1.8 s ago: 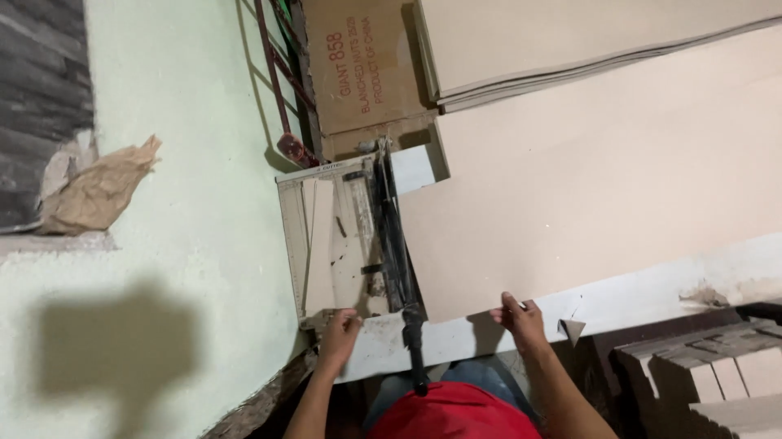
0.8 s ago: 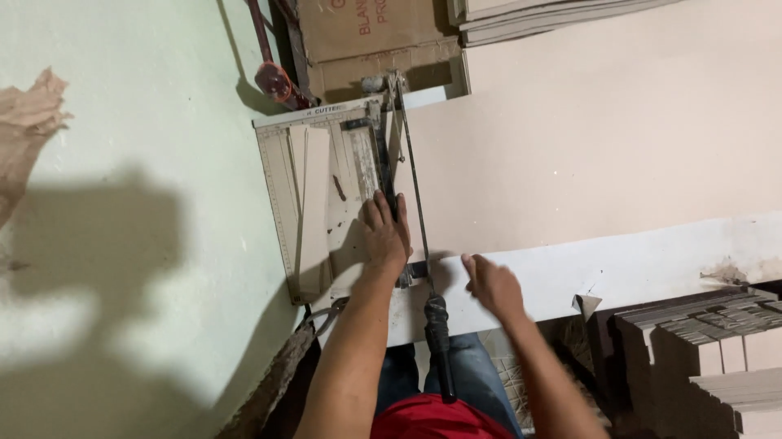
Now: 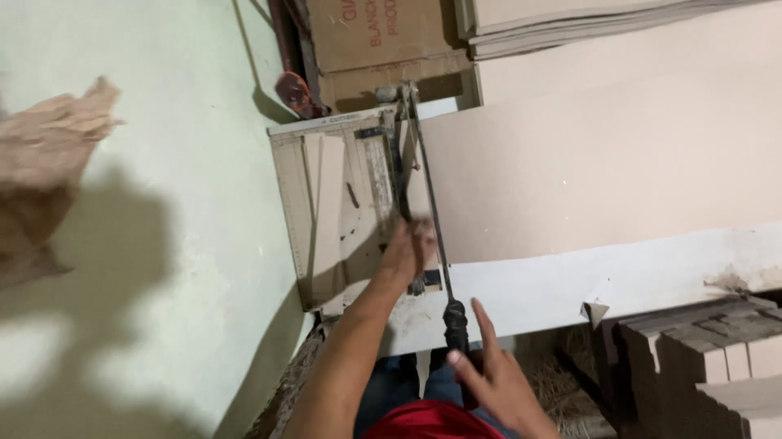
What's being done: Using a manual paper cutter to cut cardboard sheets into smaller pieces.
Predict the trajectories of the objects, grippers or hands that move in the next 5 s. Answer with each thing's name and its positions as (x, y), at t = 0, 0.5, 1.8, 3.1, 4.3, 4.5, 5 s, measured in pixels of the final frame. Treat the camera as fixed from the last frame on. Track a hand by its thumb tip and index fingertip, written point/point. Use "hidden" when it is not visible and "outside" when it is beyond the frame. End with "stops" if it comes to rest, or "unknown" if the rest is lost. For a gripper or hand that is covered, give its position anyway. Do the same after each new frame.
large beige cardboard sheet: (599, 171) (614, 186) (611, 183) (586, 186) (597, 217) (595, 198) (595, 191)
narrow cardboard strip: (415, 195) (336, 194) (342, 191) hidden hidden hidden hidden
narrow cardboard strip: hidden hidden (420, 200) (375, 223) hidden hidden hidden
left hand: (432, 253)/(430, 246) (341, 280)/(347, 270) (419, 260)/(413, 203) (403, 297)/(396, 305) (369, 220)/(346, 180) (401, 231)/(391, 193) (421, 258)/(410, 218)
right hand: (456, 350)/(476, 301) (528, 255)/(534, 267) (439, 337)/(453, 300) (443, 275)/(438, 248) (522, 294)/(513, 301) (520, 274)/(511, 282) (512, 273)/(506, 282)

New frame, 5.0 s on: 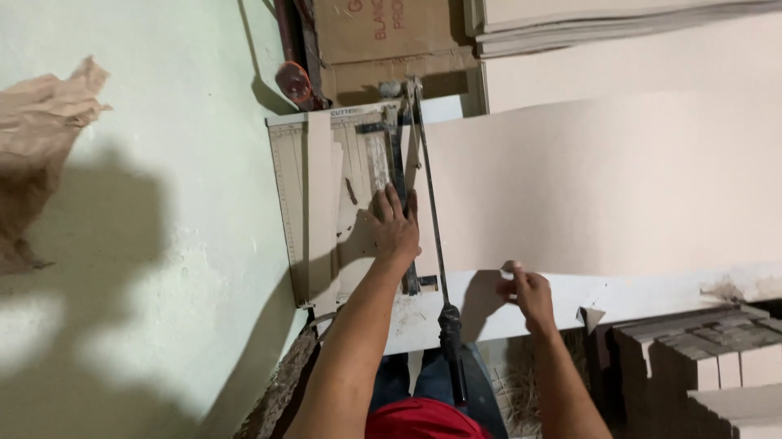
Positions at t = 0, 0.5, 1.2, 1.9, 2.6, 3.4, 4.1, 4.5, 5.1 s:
large beige cardboard sheet: (599, 185) (612, 182) (612, 182) (605, 183) (630, 182) (630, 182) (622, 205) (609, 183) (615, 181)
paper cutter blade arm with black handle: (445, 293) (437, 283) (445, 290) (445, 290) (437, 277) (448, 291) stops
narrow cardboard strip: hidden (414, 193) (360, 201) (338, 194) (338, 194) (338, 194) (345, 189) (331, 197) hidden
narrow cardboard strip: hidden hidden hidden hidden (413, 186) (413, 210) (323, 183) (316, 185) (321, 181)
left hand: (419, 249)/(409, 208) (414, 250)/(412, 189) (369, 280)/(363, 277) (426, 254)/(414, 202) (421, 262)/(413, 201) (423, 275)/(419, 281) (357, 214)/(327, 189) (332, 206)/(305, 189) (419, 251)/(411, 198)
right hand: (511, 267)/(504, 276) (432, 332)/(449, 294) (518, 277)/(517, 284) (503, 260)/(502, 267) (437, 334)/(452, 295) (472, 324)/(465, 300) (547, 275)/(550, 288) (513, 262)/(510, 273) (493, 261)/(489, 280)

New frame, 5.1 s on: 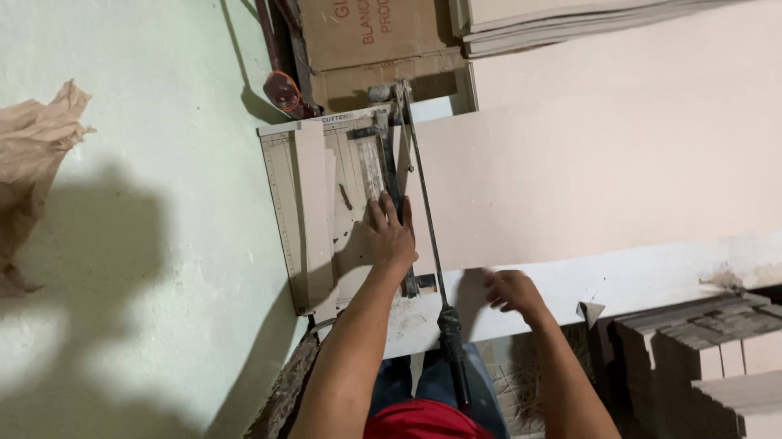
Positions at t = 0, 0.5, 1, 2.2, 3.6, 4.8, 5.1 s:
large beige cardboard sheet: (593, 180) (593, 180) (593, 180) (593, 180) (612, 177) (593, 182) (593, 182)
paper cutter blade arm with black handle: (444, 295) (436, 281) (442, 293) (442, 293) (442, 293) (442, 293) (438, 286)
narrow cardboard strip: hidden (411, 193) (390, 208) (321, 195) hidden hidden hidden
narrow cardboard strip: hidden hidden hidden hidden (348, 206) (304, 206) (304, 206)
left hand: (413, 254)/(403, 202) (411, 256)/(404, 197) (398, 278)/(397, 282) (413, 252)/(405, 195) (383, 285)/(377, 284) (415, 260)/(405, 209) (411, 262)/(407, 204)
right hand: (488, 261)/(485, 280) (431, 323)/(446, 291) (499, 272)/(501, 281) (462, 284)/(472, 283) (426, 263)/(418, 247) (478, 279)/(478, 288) (431, 329)/(447, 294)

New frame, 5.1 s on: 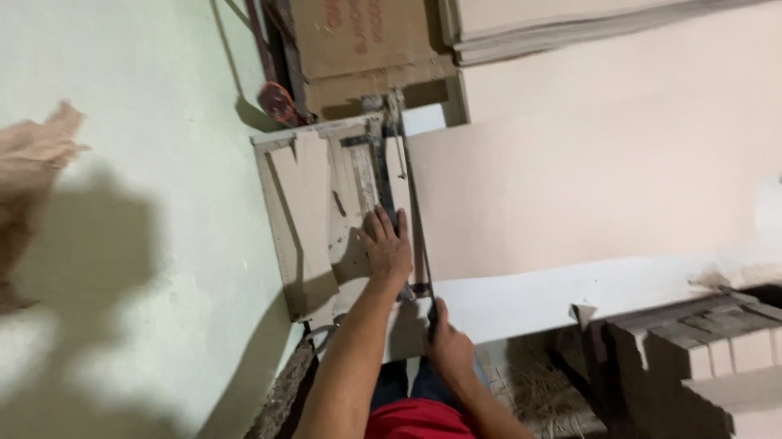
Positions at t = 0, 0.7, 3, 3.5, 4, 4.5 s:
large beige cardboard sheet: (584, 191) (584, 191) (584, 191) (561, 203) (562, 190) (562, 190)
narrow cardboard strip: (402, 201) (376, 214) (307, 204) hidden hidden hidden
narrow cardboard strip: hidden hidden (384, 220) (314, 202) stops
left hand: (405, 269)/(400, 212) (399, 291)/(396, 298) (389, 285)/(386, 292) (362, 269)/(372, 240) (407, 262)/(399, 210) (410, 266)/(404, 207)
right hand: (425, 336)/(441, 301) (512, 281)/(504, 287) (498, 276)/(493, 284) (503, 275)/(506, 281) (458, 300)/(464, 284) (427, 341)/(443, 302)

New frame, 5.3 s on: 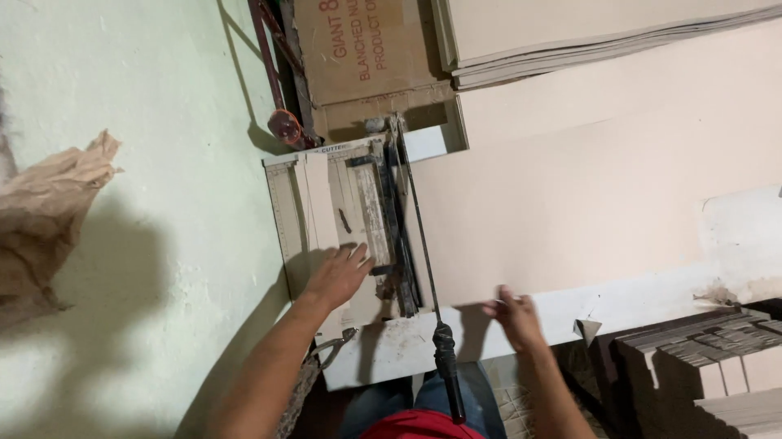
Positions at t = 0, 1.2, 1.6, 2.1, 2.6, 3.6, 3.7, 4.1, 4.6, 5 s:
large beige cardboard sheet: (556, 213) (550, 210) (550, 210) (555, 219) (532, 202) (539, 202) (539, 202) (545, 212) (525, 203) (525, 204)
narrow cardboard strip: hidden (408, 225) (410, 229) (326, 222) (326, 222) (326, 222) hidden hidden hidden hidden
narrow cardboard strip: hidden hidden hidden hidden hidden (404, 217) (403, 227) (324, 219) stops
left hand: (359, 276)/(373, 261) (410, 278)/(403, 225) (408, 288)/(419, 277) (346, 286)/(357, 281) (421, 279)/(404, 224) (409, 255)/(417, 264) (415, 286)/(412, 298) (339, 286)/(349, 275) (389, 264)/(388, 234) (415, 271)/(399, 228)
right hand: (504, 286)/(506, 292) (428, 337)/(443, 314) (463, 334)/(458, 308) (530, 286)/(530, 294) (494, 276)/(492, 281) (462, 333)/(458, 312) (489, 299)/(486, 299) (526, 280)/(529, 290) (488, 278)/(485, 282) (449, 325)/(461, 301)

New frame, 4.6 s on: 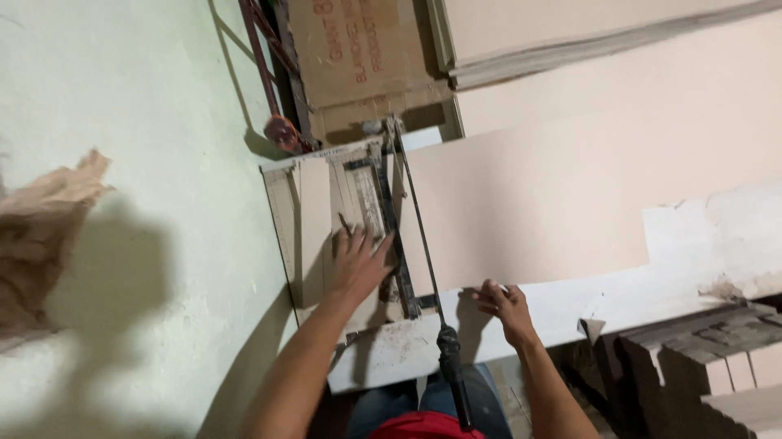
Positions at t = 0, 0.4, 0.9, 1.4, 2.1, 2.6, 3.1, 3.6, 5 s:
large beige cardboard sheet: (523, 205) (523, 206) (523, 206) (527, 205) (515, 212) (524, 210) (524, 210) (524, 210) (586, 215)
narrow cardboard strip: hidden hidden (407, 218) (351, 236) (345, 232) (345, 232) (345, 232) hidden hidden
narrow cardboard strip: hidden hidden hidden hidden hidden (408, 224) (415, 227) (343, 235) (346, 235)
left hand: (389, 269)/(386, 238) (415, 275)/(398, 231) (412, 276)/(405, 219) (373, 301)/(371, 305) (423, 282)/(404, 233) (416, 284)/(405, 226) (420, 291)/(430, 274) (344, 299)/(352, 280) (371, 279)/(343, 255)
right hand: (488, 280)/(485, 284) (450, 329)/(461, 304) (434, 354)/(449, 315) (520, 264)/(530, 279) (489, 284)/(486, 288) (437, 358)/(450, 318) (452, 361)/(463, 316) (514, 327)/(514, 316) (580, 261)/(589, 239)

